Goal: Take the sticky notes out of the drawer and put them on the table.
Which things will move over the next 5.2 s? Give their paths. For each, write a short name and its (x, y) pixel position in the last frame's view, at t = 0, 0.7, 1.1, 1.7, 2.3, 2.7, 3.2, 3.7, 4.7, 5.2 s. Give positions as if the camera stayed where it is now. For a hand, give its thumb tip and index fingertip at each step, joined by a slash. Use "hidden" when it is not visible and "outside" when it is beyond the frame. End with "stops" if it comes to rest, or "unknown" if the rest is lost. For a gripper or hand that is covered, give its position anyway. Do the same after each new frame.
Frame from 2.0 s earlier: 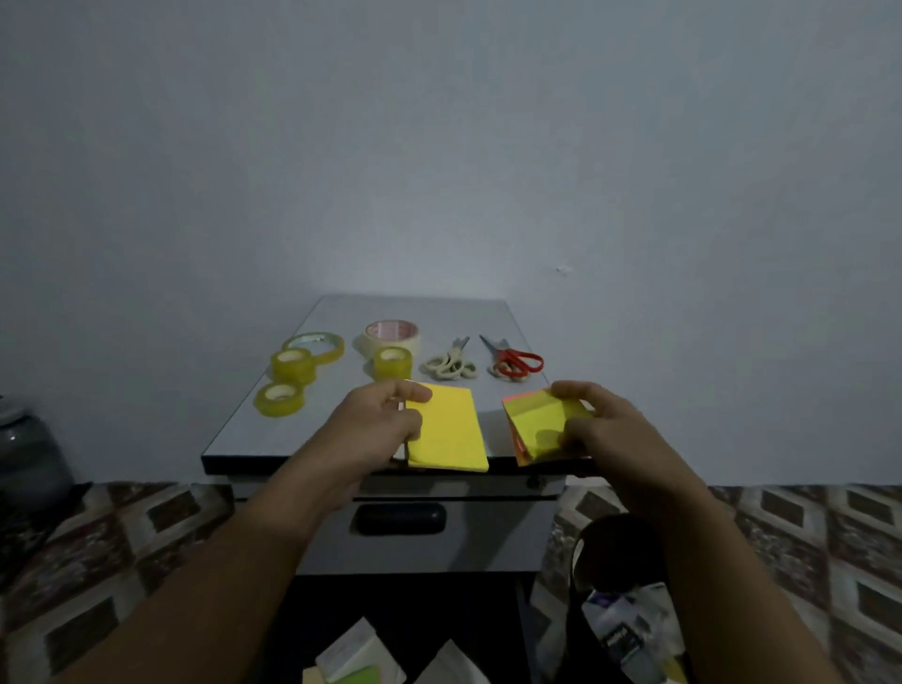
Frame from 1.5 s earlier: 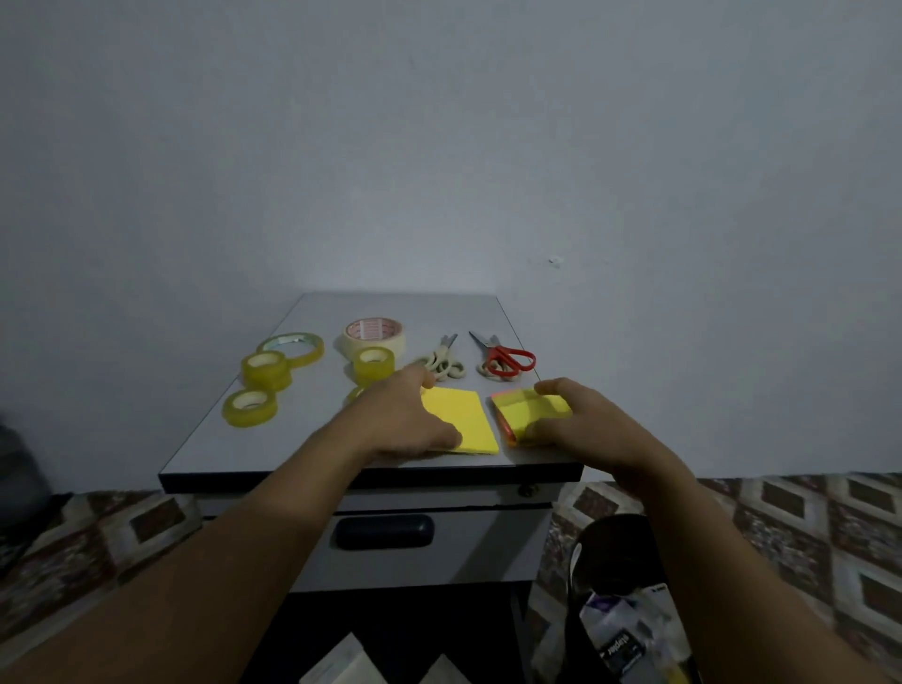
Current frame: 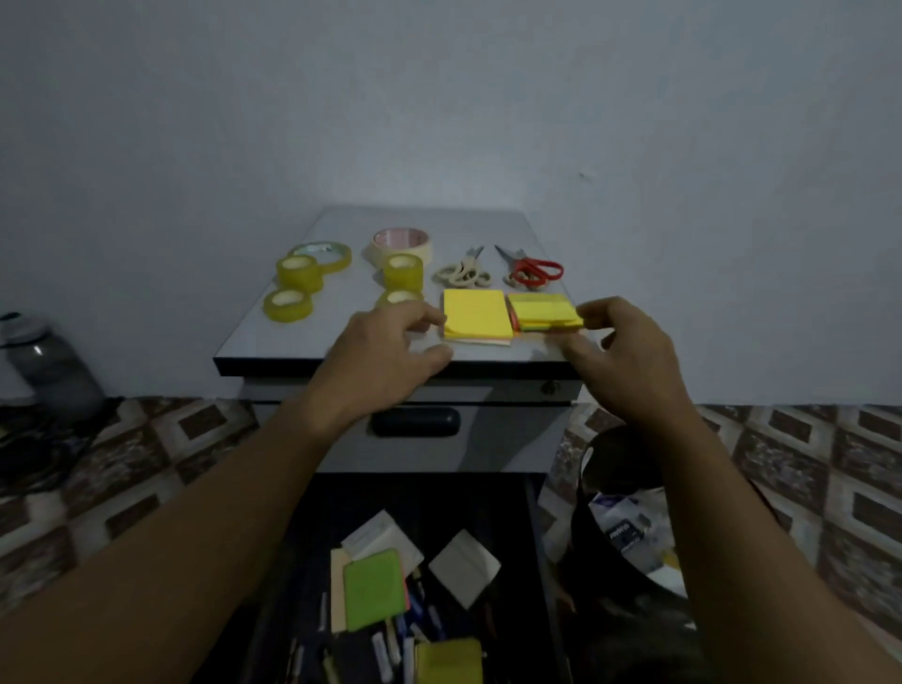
white and cream note pads: (374, 547) (374, 547) (374, 547) (374, 560) (370, 561) (367, 564) (366, 575) (360, 583) (374, 584) (369, 567)
lemon yellow sticky note pads: (448, 661) (448, 661) (447, 679) (466, 567) (453, 589) (466, 557) (413, 609) (395, 620) (428, 575) (426, 539)
green sticky note pad: (374, 588) (374, 588) (384, 593) (409, 591) (392, 597) (390, 601) (370, 623) (361, 604) (398, 556) (391, 523)
left hand: (450, 345)/(445, 315) (356, 611)/(362, 559) (369, 629)/(376, 571) (354, 598)/(358, 531) (360, 560)/(349, 537) (348, 565)/(358, 538) (346, 578)/(362, 542) (347, 590)/(366, 563) (371, 568)/(371, 527) (354, 574)/(361, 535)
right hand: (566, 335)/(579, 311) (454, 642)/(440, 604) (480, 653)/(449, 632) (490, 570)/(492, 545) (467, 586)/(481, 558) (487, 559)/(480, 535) (424, 596)/(422, 572) (411, 606)/(404, 576) (446, 581)/(435, 548) (450, 537)/(438, 503)

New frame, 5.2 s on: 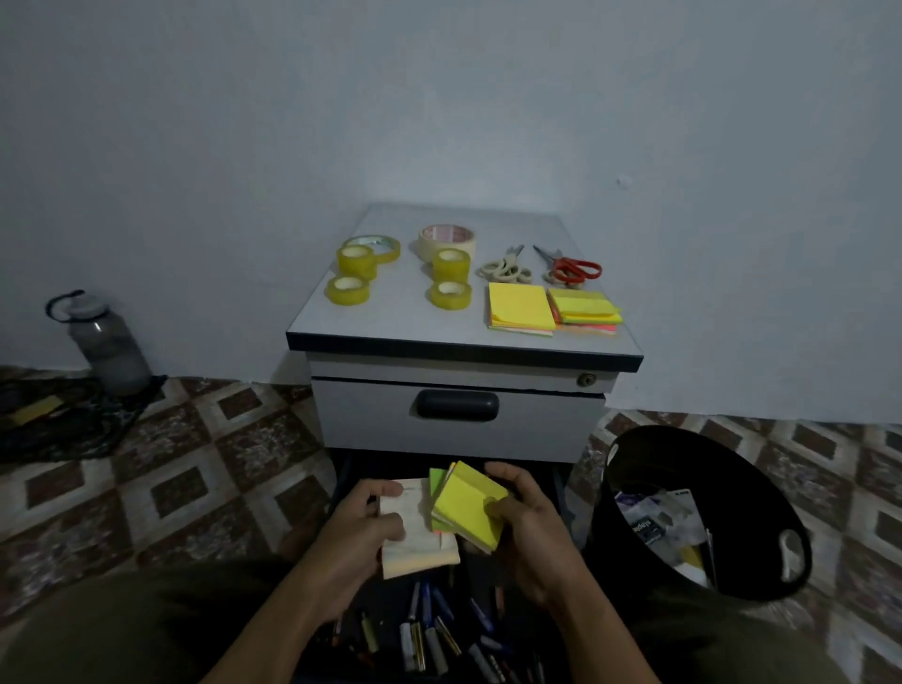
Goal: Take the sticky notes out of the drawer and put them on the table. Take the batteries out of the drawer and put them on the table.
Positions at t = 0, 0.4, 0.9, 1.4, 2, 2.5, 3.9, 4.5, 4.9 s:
white and cream note pads: (414, 529) (431, 441) (506, 281) (525, 301) (527, 300) (522, 299) (513, 300) stops
lemon yellow sticky note pads: (469, 506) (534, 441) (620, 267) (594, 291) (586, 294) stops
green sticky note pad: (437, 489) (484, 429) (580, 260) (560, 288) hidden hidden hidden hidden hidden
handful of blue and silver batteries: hidden hidden hidden hidden hidden hidden (413, 619) (425, 603) (424, 577)
handful of blue and copper batteries: hidden hidden hidden hidden hidden hidden (482, 610) (474, 602) (481, 591)
left hand: (402, 533)/(408, 500) (423, 448)/(426, 403) (494, 275)/(505, 245) (524, 279)/(520, 260) (522, 325)/(517, 271) (501, 326)/(508, 275) (405, 589)/(405, 525) (441, 628)/(439, 569) (423, 596)/(430, 566)
right hand: (489, 507)/(479, 476) (556, 452)/(535, 413) (639, 264)/(619, 247) (615, 283)/(595, 271) (606, 317)/(602, 281) (591, 328)/(601, 276) (485, 558)/(479, 527) (470, 615)/(469, 578) (483, 597)/(473, 571)

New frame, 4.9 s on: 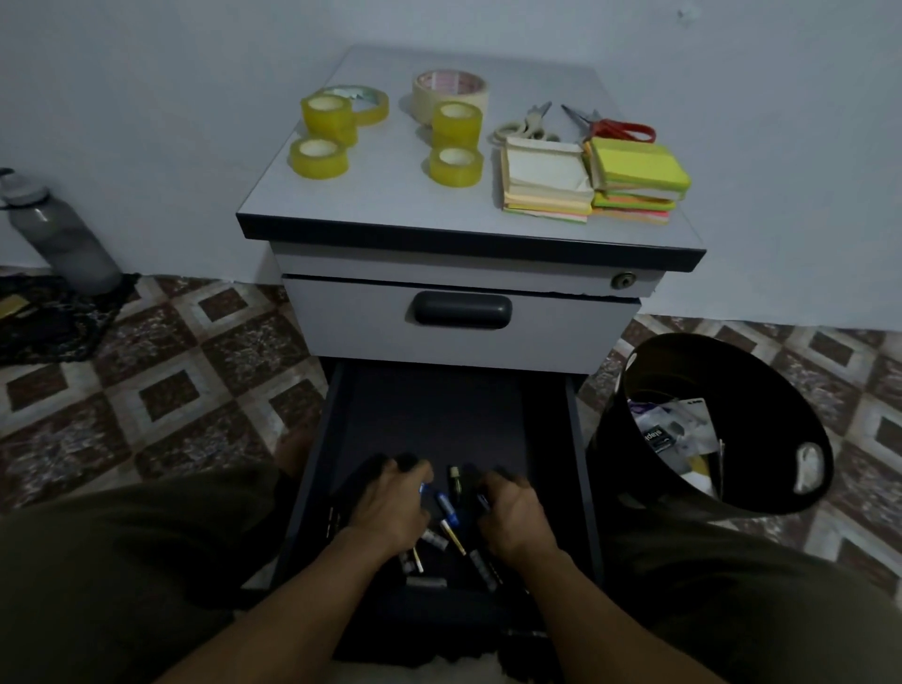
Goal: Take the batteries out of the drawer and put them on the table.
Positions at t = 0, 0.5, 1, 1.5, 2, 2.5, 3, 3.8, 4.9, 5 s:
handful of blue and silver batteries: (424, 489) (407, 487) (397, 467) (304, 214) (351, 113) (383, 149) (389, 156) (418, 154) stops
handful of blue and copper batteries: (483, 502) (487, 489) (486, 473) (453, 242) (416, 71) (416, 88) (410, 96) (370, 135) stops
left hand: (424, 507)/(431, 478) (400, 495)/(416, 478) (398, 482)/(413, 475) (309, 222)/(323, 212) (361, 99)/(372, 90) (391, 149)/(379, 129) (397, 147)/(375, 129) (257, 92)/(276, 107) (435, 579)/(414, 501) (429, 580)/(413, 504)
right hand: (485, 508)/(475, 482) (492, 501)/(481, 481) (486, 488)/(486, 475) (447, 260)/(462, 243) (412, 73)/(411, 63) (409, 87)/(411, 75) (407, 96)/(402, 79) (429, 35)/(420, 29) (444, 547)/(444, 454) (436, 538)/(438, 458)

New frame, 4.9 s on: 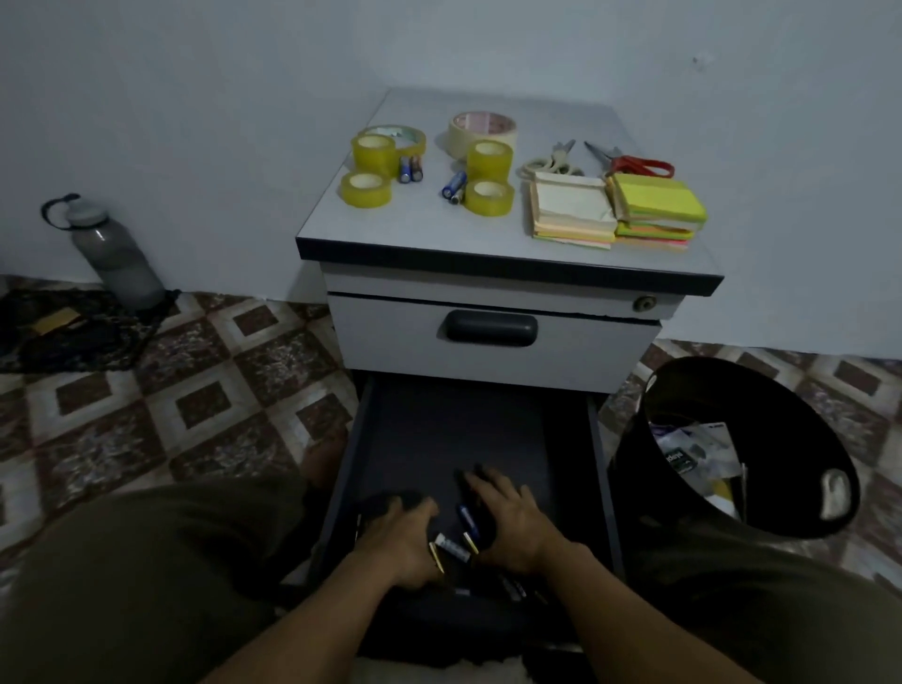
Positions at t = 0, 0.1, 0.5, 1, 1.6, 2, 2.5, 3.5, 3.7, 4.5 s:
handful of white and gold batteries: (434, 556) (435, 557) (430, 525) (421, 515) (414, 501) (413, 496) (416, 439) (426, 182) (426, 178) (412, 186)
handful of blue and gold batteries: (468, 525) (468, 526) (471, 515) (476, 505) (481, 498) (480, 495) (494, 436) (498, 127) (491, 121) (436, 176)
left hand: (459, 588)/(439, 512) (453, 590)/(438, 515) (442, 534)/(439, 512) (428, 518)/(434, 500) (428, 522)/(429, 491) (430, 516)/(433, 485) (437, 466)/(437, 422) (436, 198)/(441, 171) (439, 195)/(435, 166) (385, 188)/(370, 170)
right hand: (468, 558)/(467, 468) (460, 549)/(462, 472) (469, 522)/(460, 492) (476, 510)/(467, 477) (478, 506)/(470, 491) (472, 503)/(470, 489) (489, 446)/(492, 430) (498, 133)/(501, 123) (489, 129)/(492, 114) (444, 142)/(443, 133)

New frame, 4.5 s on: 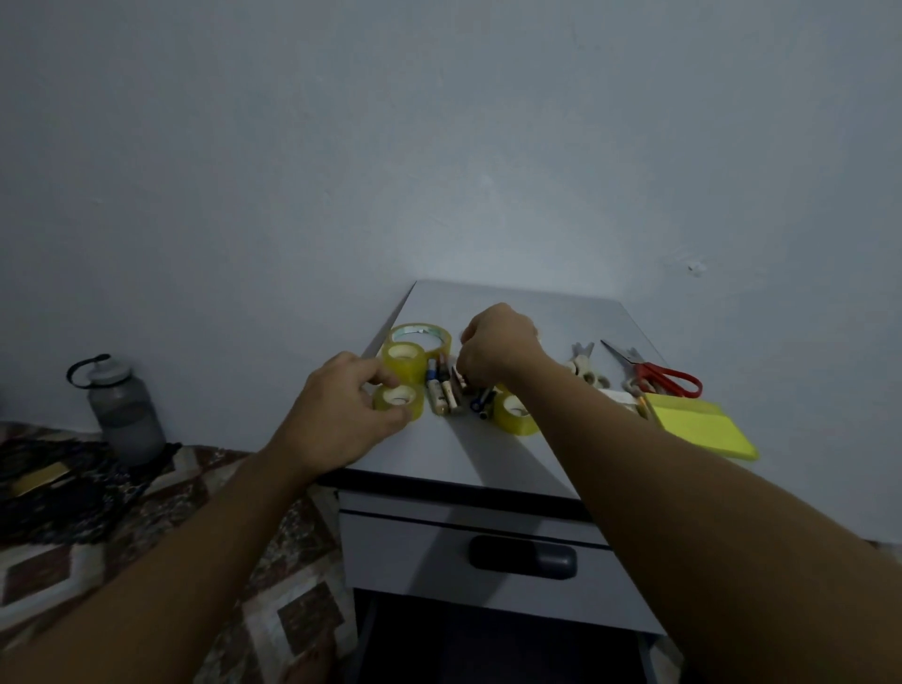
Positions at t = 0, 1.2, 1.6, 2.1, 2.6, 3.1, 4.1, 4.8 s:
left hand: (413, 406)/(399, 387) (438, 618)/(428, 566) outside outside outside outside outside outside
right hand: (472, 353)/(470, 342) (543, 608)/(532, 576) outside outside outside outside outside outside

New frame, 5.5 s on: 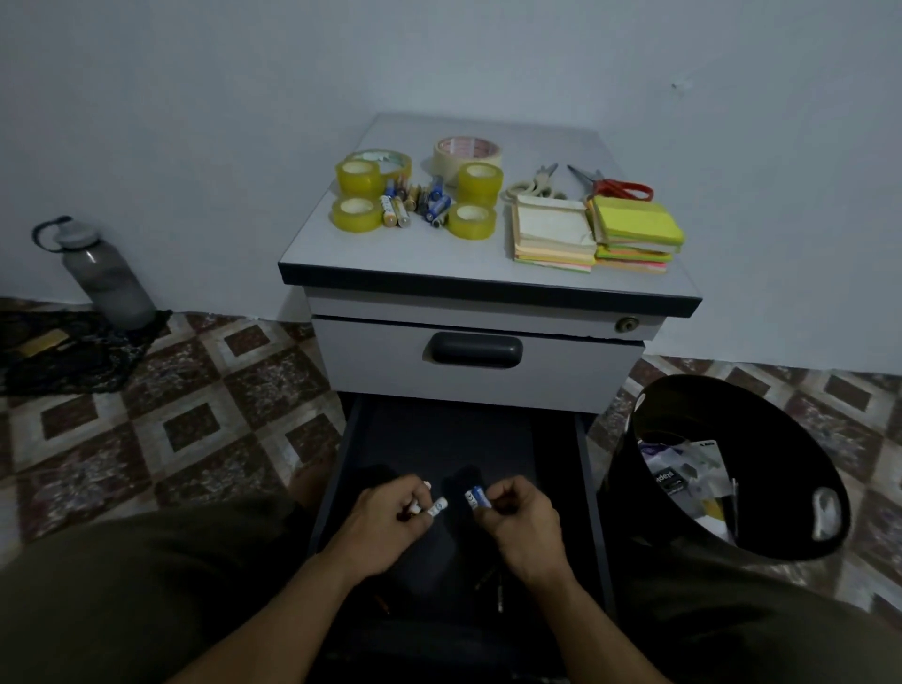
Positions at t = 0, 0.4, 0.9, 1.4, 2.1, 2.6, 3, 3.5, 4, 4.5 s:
pair of white batteries: (430, 502) (424, 434) (408, 195) (416, 185) (413, 190) (421, 193) stops
handful of blue and white batteries: (478, 499) (483, 445) (490, 230) (467, 171) (439, 190) (447, 189) (444, 197) stops
handful of dark and yellow batteries: hidden (346, 561) (346, 561) (346, 561) (346, 561) (346, 561) (346, 561) (346, 561) (378, 541) (387, 535)
handful of black and copper batteries: (493, 587) (493, 587) (493, 587) (493, 587) (493, 587) (493, 587) (493, 587) (493, 587) (498, 572) (493, 560)
left hand: (429, 516)/(425, 515) (428, 448)/(417, 450) (407, 203)/(393, 198) (421, 180)/(415, 168) (423, 190)/(408, 173) (424, 203)/(402, 175) (386, 155)/(383, 157) (409, 458)/(405, 441) (380, 545)/(389, 514) (377, 565)/(397, 514)
right hand: (477, 512)/(485, 504) (481, 462)/(496, 455) (499, 240)/(510, 228) (472, 174)/(481, 167) (442, 176)/(446, 173) (468, 180)/(458, 171) (491, 165)/(487, 153) (479, 457)/(480, 444) (494, 590)/(506, 556) (506, 562)/(505, 546)

